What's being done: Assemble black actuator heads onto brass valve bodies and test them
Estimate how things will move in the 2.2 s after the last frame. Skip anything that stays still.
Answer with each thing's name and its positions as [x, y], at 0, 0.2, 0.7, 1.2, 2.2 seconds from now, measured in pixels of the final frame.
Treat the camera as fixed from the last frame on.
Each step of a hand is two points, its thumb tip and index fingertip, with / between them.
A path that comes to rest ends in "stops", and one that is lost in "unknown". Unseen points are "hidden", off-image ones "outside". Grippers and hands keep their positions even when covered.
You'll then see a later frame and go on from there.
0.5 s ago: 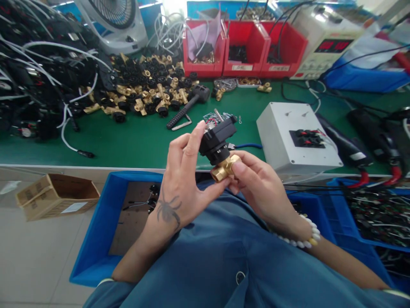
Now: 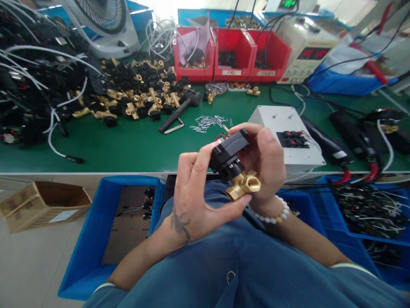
black actuator head: [229, 151] [215, 150] [194, 150] [207, 156] [205, 161]
brass valve body with black collar: [241, 182] [227, 176] [205, 170] [214, 188] [217, 187]
left hand: [251, 195]/[224, 141] [235, 186]/[209, 144] [210, 177]/[188, 140] [222, 198]/[194, 143] [221, 191]/[204, 145]
right hand: [264, 127]/[228, 132] [244, 128]/[219, 136] [200, 132]/[202, 130] [204, 136]/[202, 139] [222, 160]/[218, 172]

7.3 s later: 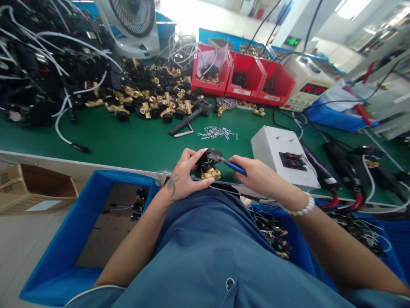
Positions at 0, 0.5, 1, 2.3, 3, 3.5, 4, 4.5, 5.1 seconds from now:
black actuator head: [208, 159] [210, 159] [211, 158] [207, 160] [209, 159] [210, 158] [210, 162] [211, 162] [213, 167]
brass valve body with black collar: [211, 173] [211, 174] [212, 174] [211, 174] [211, 174] [213, 172] [215, 175] [216, 176] [220, 176]
blue-handled cutting pliers: [230, 164] [261, 143] [318, 122] [234, 163] [231, 166] [259, 145] [227, 161] [226, 162] [223, 159]
left hand: [212, 180]/[210, 150] [212, 180]/[210, 151] [212, 180]/[211, 151] [213, 179]/[211, 150] [214, 180]/[212, 151] [213, 180]/[212, 150] [217, 181]/[216, 152] [219, 182]/[218, 156] [219, 179]/[214, 166]
right hand: [238, 162]/[234, 157] [251, 148]/[244, 142] [273, 137]/[261, 126] [241, 168]/[235, 163] [240, 171]/[233, 166] [250, 151]/[246, 147] [220, 166]/[213, 159] [220, 167]/[216, 165] [223, 167]/[218, 159]

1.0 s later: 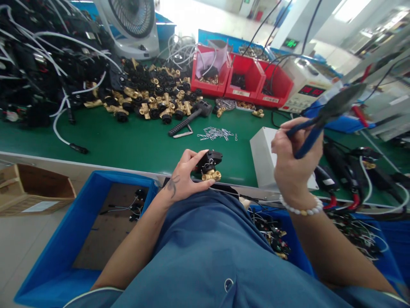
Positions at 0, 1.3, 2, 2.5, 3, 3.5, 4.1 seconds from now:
black actuator head: [210, 159] [207, 161] [209, 160] [210, 159] [209, 163] [211, 162] [213, 167]
brass valve body with black collar: [211, 175] [210, 175] [211, 174] [212, 173] [215, 176] [216, 177] [220, 176]
blue-handled cutting pliers: [316, 124] [233, 164] [230, 166] [259, 146] [226, 162] [225, 163] [223, 160]
left hand: [212, 181]/[211, 152] [212, 180]/[210, 151] [213, 181]/[211, 152] [213, 180]/[211, 151] [217, 182]/[215, 153] [218, 183]/[217, 156] [219, 180]/[213, 167]
right hand: [272, 138]/[260, 128] [240, 168]/[234, 164] [240, 171]/[232, 167] [250, 152]/[246, 148] [219, 167]/[212, 159] [219, 168]/[215, 166] [223, 167]/[217, 160]

